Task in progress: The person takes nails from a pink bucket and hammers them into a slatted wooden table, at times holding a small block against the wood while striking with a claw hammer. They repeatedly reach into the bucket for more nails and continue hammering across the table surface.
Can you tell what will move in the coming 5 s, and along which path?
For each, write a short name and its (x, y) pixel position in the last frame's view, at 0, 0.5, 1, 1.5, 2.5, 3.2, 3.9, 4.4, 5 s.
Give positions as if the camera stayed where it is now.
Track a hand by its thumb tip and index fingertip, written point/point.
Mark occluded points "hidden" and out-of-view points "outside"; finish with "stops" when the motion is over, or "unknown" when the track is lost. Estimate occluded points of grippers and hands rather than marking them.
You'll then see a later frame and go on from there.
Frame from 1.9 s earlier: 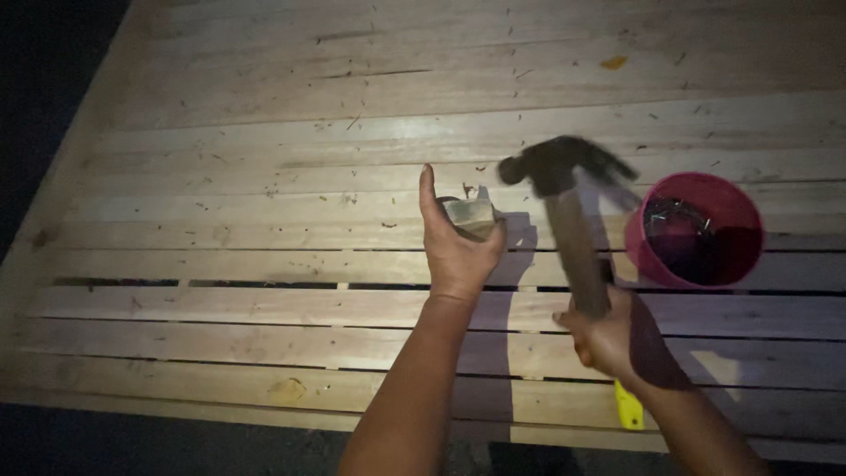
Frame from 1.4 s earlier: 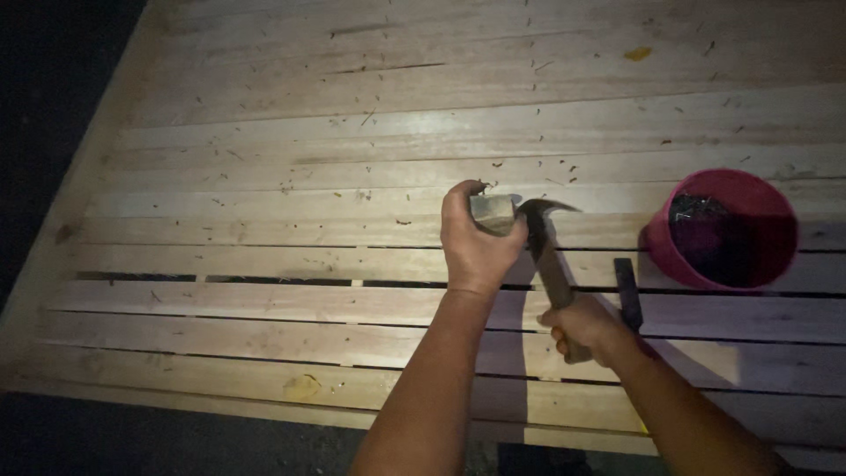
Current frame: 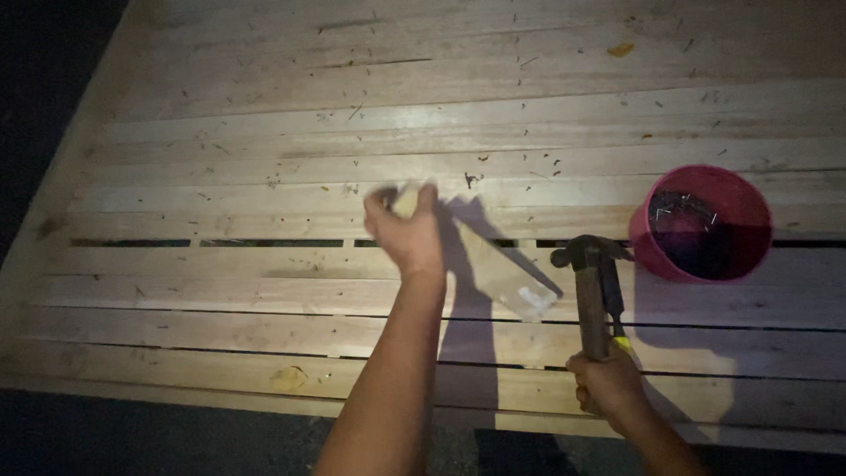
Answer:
claw hammer: (591, 304) (587, 304) (587, 311) (592, 309) (596, 320) (590, 348) (590, 348) (590, 348) (585, 343)
short wooden block: (476, 260) (446, 331) stops
left hand: (430, 187)/(389, 188) (442, 253)/(432, 251) (545, 265)/(550, 272) (543, 273)/(545, 264) (465, 267)/(461, 254) (469, 286)/(458, 254) (474, 294)/(452, 251) (471, 290)/(459, 254) (485, 300)/(452, 265)
right hand: (570, 364)/(577, 362) (569, 365)/(582, 360) (580, 374)/(589, 367) (584, 373)/(591, 370) (577, 380)/(579, 374) (535, 266)/(543, 258) (533, 271)/(542, 267) (531, 267)/(541, 262) (556, 355)/(584, 354)

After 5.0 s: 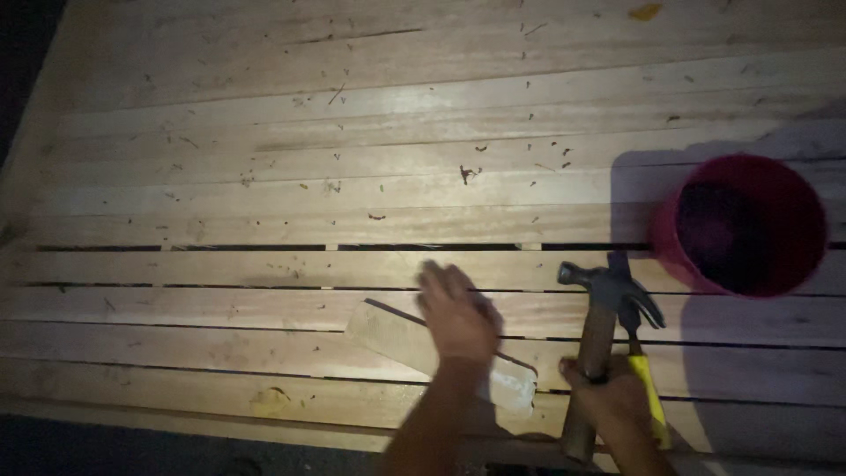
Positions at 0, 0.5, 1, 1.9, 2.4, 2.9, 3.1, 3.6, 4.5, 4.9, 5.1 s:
claw hammer: (595, 350) (605, 321) (598, 316) (596, 331) (603, 328) (607, 342) (604, 333) (597, 327) (584, 307) (574, 318) (590, 312)
left hand: (486, 304)/(449, 266) (497, 314)/(470, 268) (495, 313)/(470, 266) (496, 315)/(471, 263) (476, 314)/(470, 283) (475, 329)/(468, 293) (483, 335)/(464, 285) (487, 313)/(472, 275) (489, 316)/(470, 265) stops
right hand: (563, 363)/(593, 360) (580, 357)/(607, 342) (580, 357)/(608, 333) (580, 370)/(596, 361) (584, 366)/(602, 356) (586, 379)/(601, 366) (586, 371)/(600, 358) (583, 366)/(602, 355) (566, 348)/(586, 346) (565, 356)/(581, 351) (569, 355)/(581, 348)

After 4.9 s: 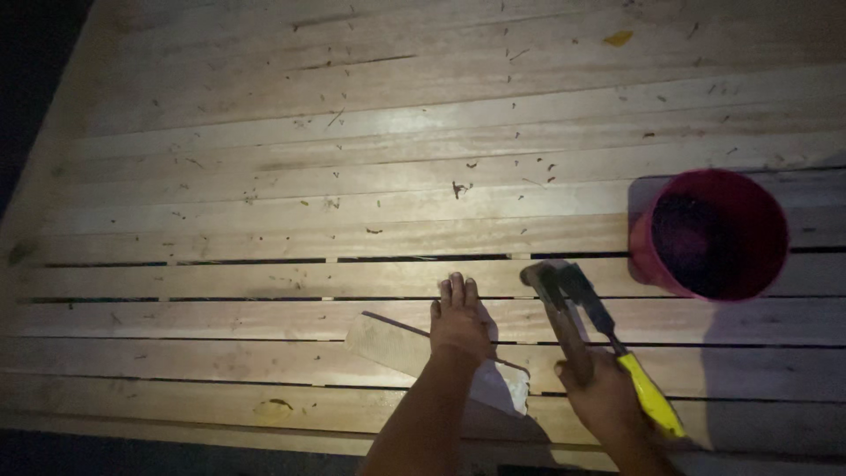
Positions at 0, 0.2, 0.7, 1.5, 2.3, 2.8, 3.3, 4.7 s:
claw hammer: (564, 325) (579, 319) (577, 324) (586, 306) (578, 302) (596, 314) (603, 295) (605, 276)
left hand: (483, 328)/(466, 278) (483, 324)/(467, 277) (487, 340)/(465, 280) (481, 324)/(467, 277) (479, 322)/(470, 277) (481, 290)/(470, 274) (529, 255)/(518, 226) (519, 259)/(524, 233)
right hand: (557, 362)/(573, 357) (561, 361)/(572, 354) (560, 357)/(573, 357) (565, 350)/(583, 342) (567, 349)/(580, 346) (573, 355)/(582, 362) (583, 335)/(601, 342) (583, 316)/(592, 316)

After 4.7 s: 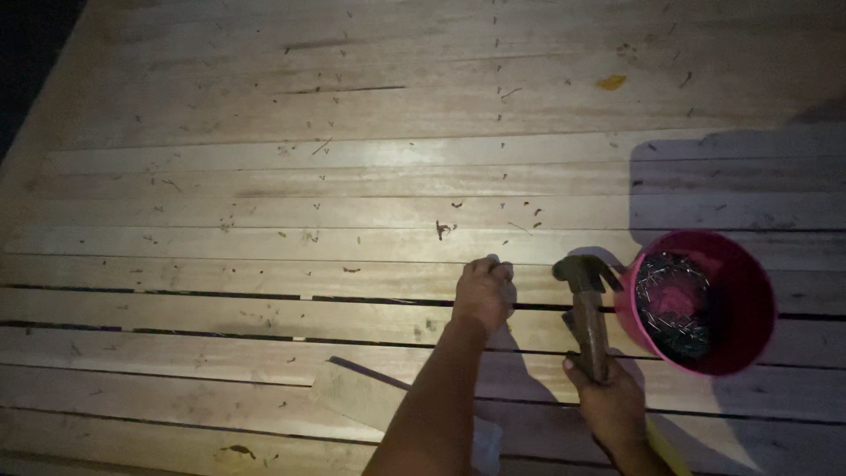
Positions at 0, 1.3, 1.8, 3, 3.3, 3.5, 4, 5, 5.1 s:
claw hammer: (590, 321) (562, 357) (553, 349) (566, 340) (571, 323) (552, 322) (561, 316) (552, 323) (554, 321)
left hand: (503, 298)/(509, 272) (453, 320)/(445, 288) (454, 322)/(442, 283) stops
right hand: (565, 363)/(575, 362) (541, 403)/(554, 394) (540, 395)/(553, 388) (553, 384)/(569, 370) (541, 367)/(550, 366) (541, 371)/(553, 371) (545, 364)/(554, 354) (546, 360)/(563, 349) (547, 363)/(565, 354)

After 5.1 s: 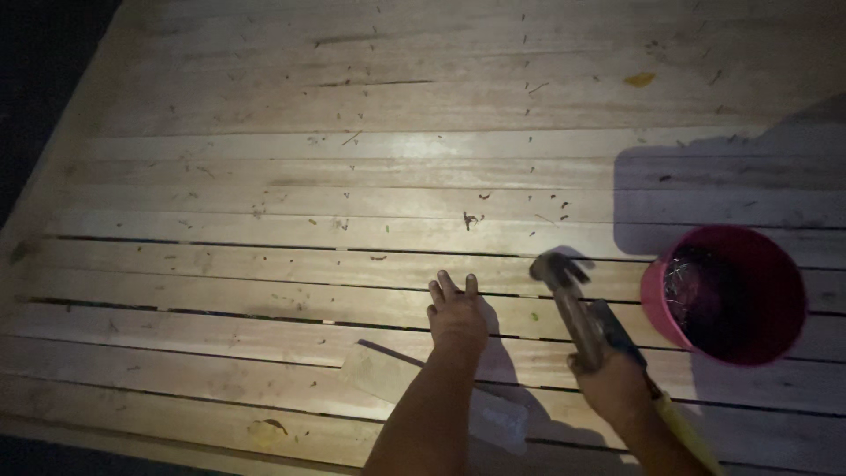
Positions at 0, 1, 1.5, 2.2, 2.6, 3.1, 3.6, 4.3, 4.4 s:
claw hammer: (575, 315) (576, 308) (583, 278) (587, 281) (592, 274) (589, 277) (570, 286) (581, 281) (571, 283)
left hand: (475, 313)/(470, 274) (471, 317)/(468, 275) (486, 279)/(475, 242) (481, 292)/(476, 254) (481, 291)/(477, 252) stops
right hand: (568, 356)/(585, 348) (566, 350)/(579, 342) (577, 322)/(591, 319) (579, 327)/(595, 329) (570, 321)/(579, 323) (561, 316)/(574, 314) (559, 318)/(574, 311) (563, 318)/(578, 313) (563, 325)/(578, 318)

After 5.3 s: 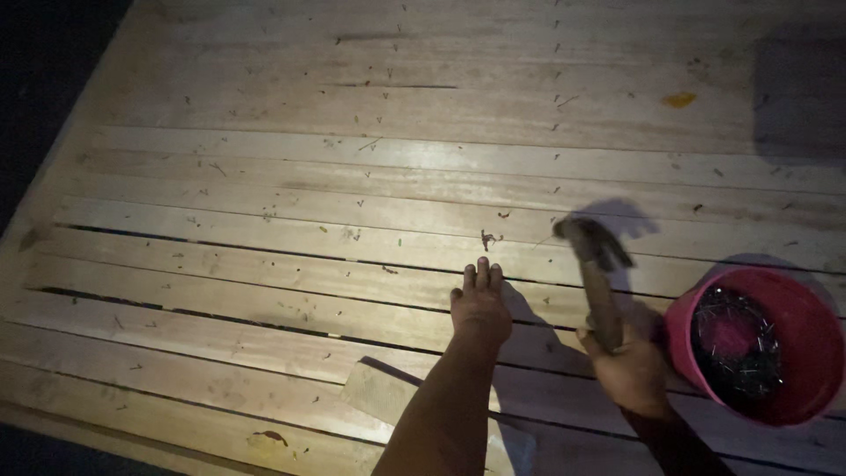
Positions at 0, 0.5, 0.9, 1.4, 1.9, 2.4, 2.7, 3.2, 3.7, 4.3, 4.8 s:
claw hammer: (599, 288) (595, 285) (596, 282) (595, 289) (585, 305) (607, 305) (604, 284) (595, 272) (598, 274) (600, 269) (592, 290)
left hand: (499, 308)/(493, 264) (497, 307)/(492, 265) (498, 305)/(493, 265) (498, 301)/(492, 263) (492, 307)/(491, 262) (492, 280)/(488, 241) (498, 289)/(488, 241) (505, 281)/(491, 234) (498, 275)/(479, 228) (497, 265)/(479, 219) (496, 279)/(480, 223)
right hand: (580, 336)/(593, 327) (579, 335)/(598, 330) (587, 330)/(602, 321) (583, 338)/(599, 330) (572, 354)/(589, 350) (591, 341)/(601, 351) (587, 329)/(605, 323) (582, 317)/(595, 314) (585, 318)/(590, 323) (586, 313)/(603, 315) (579, 336)/(600, 330)

